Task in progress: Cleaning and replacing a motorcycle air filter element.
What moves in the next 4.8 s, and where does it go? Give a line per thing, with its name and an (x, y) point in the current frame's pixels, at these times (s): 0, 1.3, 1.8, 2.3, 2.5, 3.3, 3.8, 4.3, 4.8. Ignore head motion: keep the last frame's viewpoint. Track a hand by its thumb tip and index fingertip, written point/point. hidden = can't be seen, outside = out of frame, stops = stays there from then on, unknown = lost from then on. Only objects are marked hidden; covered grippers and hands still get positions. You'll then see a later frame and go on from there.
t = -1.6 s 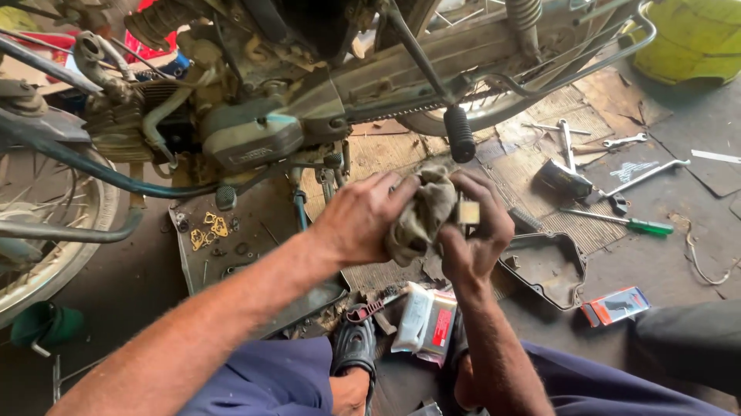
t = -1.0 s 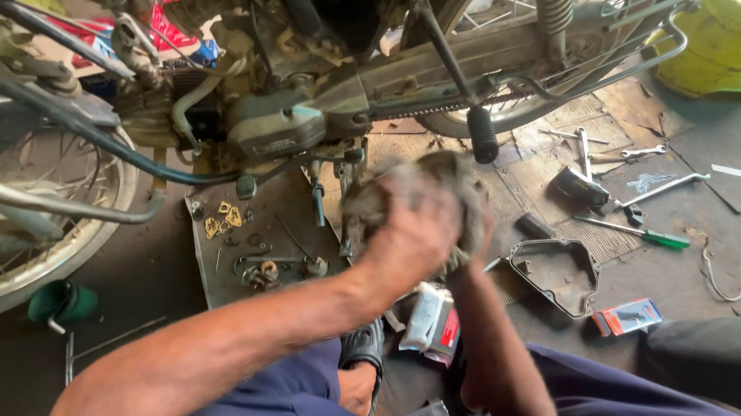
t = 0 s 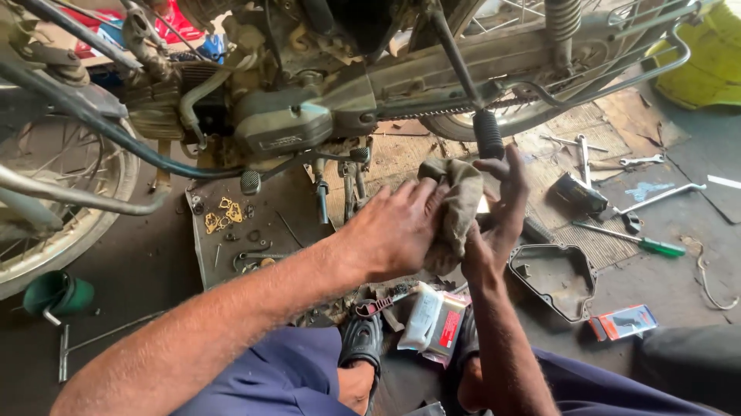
dirty grey-beige rag: (453, 210) (348, 106) (442, 227) (445, 174) (438, 193) (422, 174) (352, 120) (406, 217) (335, 151)
cylindrical metal filter holder: (484, 210) (436, 198) (425, 219) (413, 240) (409, 248) (416, 239) (416, 229) (410, 254) (412, 249)
left hand: (444, 246)/(440, 195) (392, 137)/(389, 97) (426, 264)/(444, 220) (443, 176)/(462, 145) (430, 194)/(457, 168) (424, 214)/(431, 150) (346, 159)/(362, 131) (382, 232)/(400, 208) (314, 139)/(335, 112)
right hand: (455, 212)/(513, 155) (424, 212)/(427, 179) (411, 260)/(412, 215) (428, 204)/(436, 197) (396, 233)/(408, 212) (419, 246)/(415, 197) (416, 268)/(421, 201) (406, 268)/(403, 215) (397, 281)/(392, 223)

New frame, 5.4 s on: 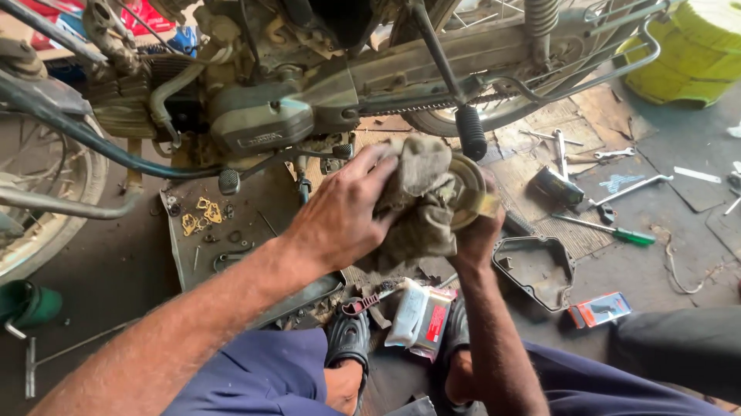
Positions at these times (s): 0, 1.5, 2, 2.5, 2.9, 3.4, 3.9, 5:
dirty grey-beige rag: (415, 199) (315, 134) (389, 183) (395, 176) (390, 188) (340, 152) (369, 227) (405, 280)
cylindrical metal filter holder: (465, 194) (456, 166) (429, 176) (432, 178) (432, 171) (434, 165) (428, 203) (425, 229)
left hand: (403, 206)/(398, 160) (275, 116)/(280, 96) (381, 214)/(389, 158) (379, 167)/(384, 169) (370, 177)/(368, 171) (318, 143)/(339, 127) (344, 229)/(391, 193) (395, 287)/(414, 266)
right hand: (432, 195)/(461, 167) (424, 191)/(459, 171) (407, 204)/(460, 162) (416, 195)/(460, 164) (420, 179)/(468, 158) (412, 192)/(447, 163) (421, 241)/(424, 196) (441, 273)/(422, 213)

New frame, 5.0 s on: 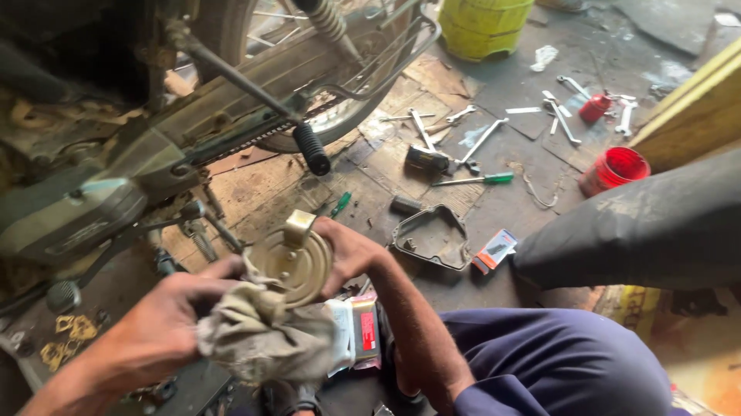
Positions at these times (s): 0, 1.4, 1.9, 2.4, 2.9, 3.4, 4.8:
dirty grey-beige rag: (266, 335) (249, 245) (279, 288) (254, 264) (266, 261) (177, 203) (224, 229)
cylindrical metal filter holder: (292, 263) (289, 203) (272, 220) (289, 217) (296, 206) (288, 229) (255, 251)
left hand: (254, 349)/(274, 315) (226, 261)/(230, 223) (217, 259)/(221, 218) (218, 257)/(226, 229) (227, 268)/(259, 241) (143, 238)/(151, 206) (197, 226)/(197, 198)
right hand: (323, 299)/(284, 249) (278, 236)/(302, 172) (274, 241)/(287, 191) (285, 238)/(299, 208) (276, 241)/(303, 201) (278, 253)/(286, 195) (259, 260)/(258, 213)

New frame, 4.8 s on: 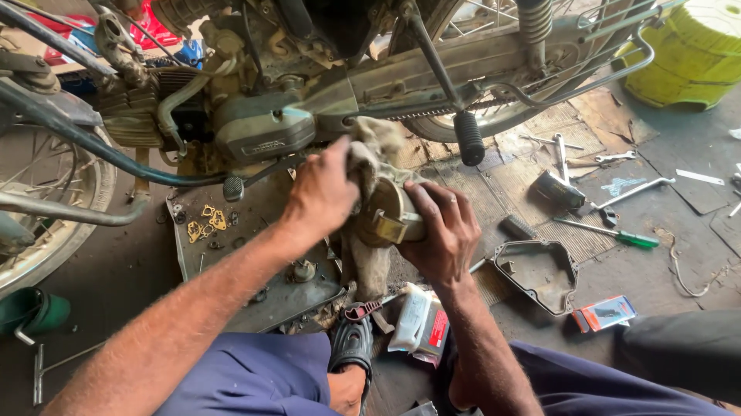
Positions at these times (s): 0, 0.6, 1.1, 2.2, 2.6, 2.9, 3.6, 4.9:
dirty grey-beige rag: (368, 185) (349, 167) (319, 163) (360, 235) (356, 239) (353, 223) (413, 209) (352, 213)
cylindrical metal filter holder: (391, 214) (381, 216) (409, 209) (400, 243) (388, 232) (406, 223) hidden (432, 211)
left hand: (349, 174)/(358, 151) (311, 163)/(336, 127) (287, 133)/(299, 114) (340, 255)/(390, 194) (342, 208)/(366, 188) (339, 200)/(327, 206) (403, 243)/(410, 183) (295, 129)/(315, 115)
right hand: (387, 223)/(412, 182) (380, 245)/(402, 181) (407, 242)/(412, 184) (393, 274)/(389, 216) (380, 272)/(378, 220) (382, 257)/(404, 193) (405, 223)/(423, 183) (398, 228)/(427, 191)

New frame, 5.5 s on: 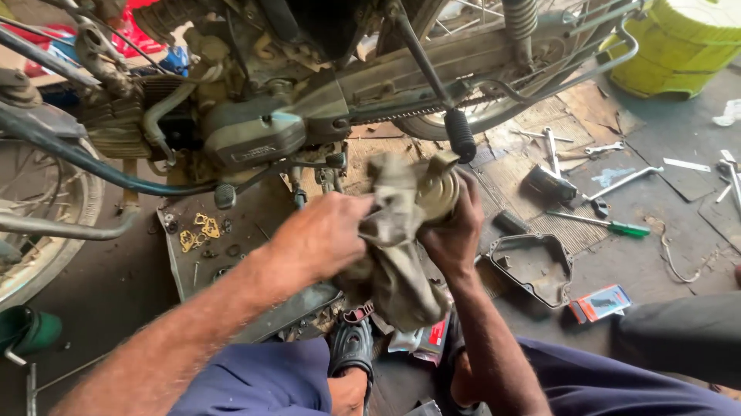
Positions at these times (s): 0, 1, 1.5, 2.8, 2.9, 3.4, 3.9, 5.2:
dirty grey-beige rag: (396, 243) (291, 131) (247, 113) (300, 184) (300, 184) (300, 184) (300, 184) hidden
cylindrical metal filter holder: (438, 191) (377, 221) (449, 182) (352, 221) (346, 234) (348, 255) (345, 262) (366, 227)
red and clear plastic packet: (421, 339) (421, 339) (421, 339) (421, 339) (421, 339) (396, 303) (392, 241) (401, 197)
left hand: (364, 242)/(380, 222) (282, 164)/(286, 128) (265, 102)/(213, 70) (354, 241)/(350, 178) (347, 243)/(343, 191) (348, 253)/(366, 221) (354, 243)/(368, 200) (362, 221)/(369, 184)
right hand: (402, 207)/(439, 169) (373, 245)/(383, 186) (420, 204)/(441, 168) (349, 253)/(355, 199) (371, 254)/(370, 203) (406, 321)/(380, 289) (392, 229)/(402, 212) (423, 201)/(423, 188)

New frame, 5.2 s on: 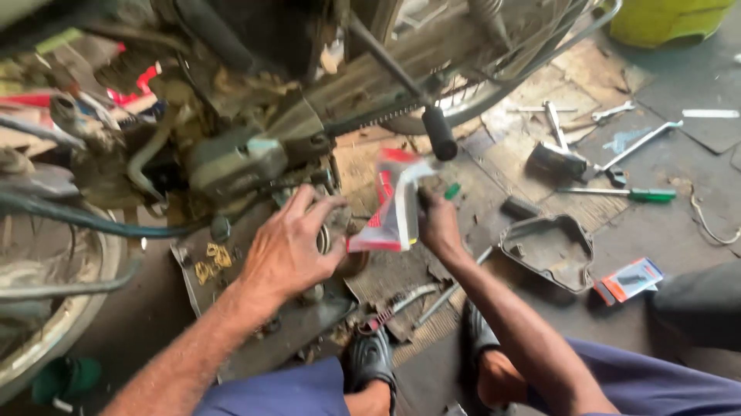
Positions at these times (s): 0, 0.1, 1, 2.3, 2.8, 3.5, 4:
cylindrical metal filter holder: (344, 245) (342, 268) (305, 225) (297, 203) (285, 178) (294, 185) (223, 182)
red and clear plastic packet: (390, 202) (388, 208) (341, 234) (380, 293) stops
grey and yellow foam filter: (413, 214) (411, 217) (364, 208) (356, 196) (359, 199) (369, 217) (401, 195)
left hand: (339, 239)/(341, 200) (345, 253)/(337, 181) (325, 235)/(339, 201) (310, 236)/(314, 199) (313, 217)/(304, 211) (322, 236)/(318, 221) (157, 183)/(132, 138)
right hand: (416, 201)/(414, 188) (411, 196)/(413, 189) (376, 239)/(360, 184) (418, 185)/(404, 160) (411, 191)/(401, 196) (414, 226)/(385, 198) (442, 216)/(414, 187)

